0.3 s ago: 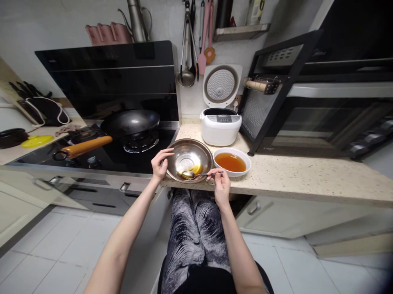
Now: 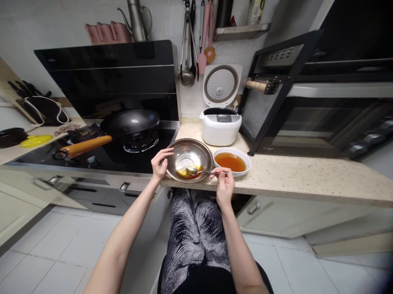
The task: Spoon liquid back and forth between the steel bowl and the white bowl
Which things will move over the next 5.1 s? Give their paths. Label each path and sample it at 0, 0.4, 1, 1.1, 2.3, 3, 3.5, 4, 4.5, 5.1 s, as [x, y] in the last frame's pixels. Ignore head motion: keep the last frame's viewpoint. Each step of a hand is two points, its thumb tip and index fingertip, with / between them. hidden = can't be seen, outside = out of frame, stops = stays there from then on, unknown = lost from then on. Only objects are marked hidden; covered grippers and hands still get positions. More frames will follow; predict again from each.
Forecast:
metal spoon: [205, 171] [215, 167] [233, 163] [235, 163] [222, 168] [205, 172] [204, 173] [201, 174] [204, 173] [215, 168]
right hand: [221, 171]/[217, 173] [232, 169]/[227, 171] [253, 168]/[246, 169] [253, 169]/[247, 170] [238, 176]/[232, 176] [218, 173]/[212, 174] [218, 172]/[211, 173] [216, 172]/[210, 174] [220, 172]/[215, 174] [230, 172]/[225, 173]

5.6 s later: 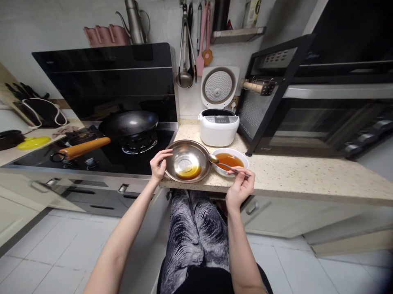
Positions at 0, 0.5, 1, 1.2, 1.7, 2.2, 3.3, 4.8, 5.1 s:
metal spoon: [227, 166] [232, 167] [227, 167] [228, 167] [208, 173] [207, 173] [205, 173] [231, 167] [226, 166]
right hand: [243, 172]/[238, 172] [234, 173]/[234, 173] [229, 178]/[223, 169] [230, 177]/[224, 172] [214, 176]/[212, 177] [215, 174]/[211, 175] [218, 173]/[216, 175] [239, 173]/[236, 172] [227, 176]/[222, 172]

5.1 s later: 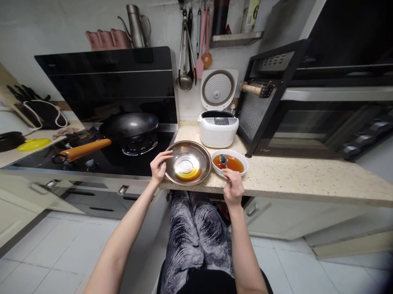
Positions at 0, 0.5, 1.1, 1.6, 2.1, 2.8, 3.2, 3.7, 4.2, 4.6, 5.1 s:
metal spoon: [226, 167] [229, 168] [207, 173] [203, 175] [200, 178] [213, 172] [218, 168] [231, 164] [227, 168] [231, 169] [208, 173]
right hand: [227, 177]/[222, 173] [233, 177]/[230, 176] [217, 176]/[212, 176] [214, 175]/[210, 177] [214, 174]/[211, 176] [226, 173]/[223, 175] [232, 170]/[230, 172] [243, 168]/[240, 170] [227, 177]/[221, 173] [234, 177]/[231, 174] [220, 176]/[216, 175]

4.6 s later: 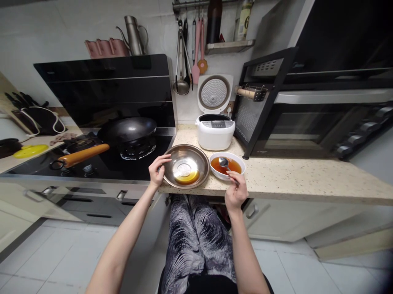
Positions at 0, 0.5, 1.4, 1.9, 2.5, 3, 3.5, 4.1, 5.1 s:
metal spoon: [228, 171] [206, 175] [202, 179] [202, 179] [210, 175] [221, 169] [229, 169] [222, 169] [204, 178]
right hand: [232, 179]/[229, 176] [218, 178]/[214, 178] [213, 177]/[209, 179] [214, 177]/[212, 178] [223, 176]/[221, 177] [235, 172]/[233, 174] [238, 174]/[235, 174] [221, 181]/[213, 177] [213, 180]/[209, 180]

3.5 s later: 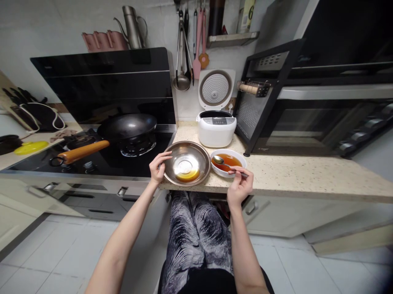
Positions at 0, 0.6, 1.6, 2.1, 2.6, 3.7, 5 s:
metal spoon: [230, 167] [223, 167] [204, 175] [201, 178] [202, 175] [224, 163] [230, 169]
right hand: [239, 171]/[236, 171] [222, 178]/[214, 174] [214, 177]/[210, 177] [212, 176]/[210, 177] [215, 174]/[214, 176] [238, 164]/[235, 165] [233, 176]/[229, 174]

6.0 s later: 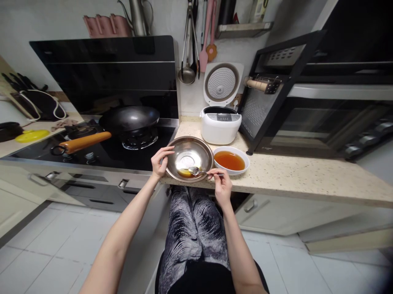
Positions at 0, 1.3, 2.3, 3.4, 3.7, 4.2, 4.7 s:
metal spoon: [204, 172] [209, 170] [236, 164] [233, 167] [212, 169] [208, 171] [204, 173]
right hand: [215, 173]/[212, 175] [222, 169]/[220, 171] [250, 168]/[246, 169] [243, 175]/[240, 174] [223, 172]/[220, 172] [219, 171]/[214, 172] [216, 170]/[214, 172]

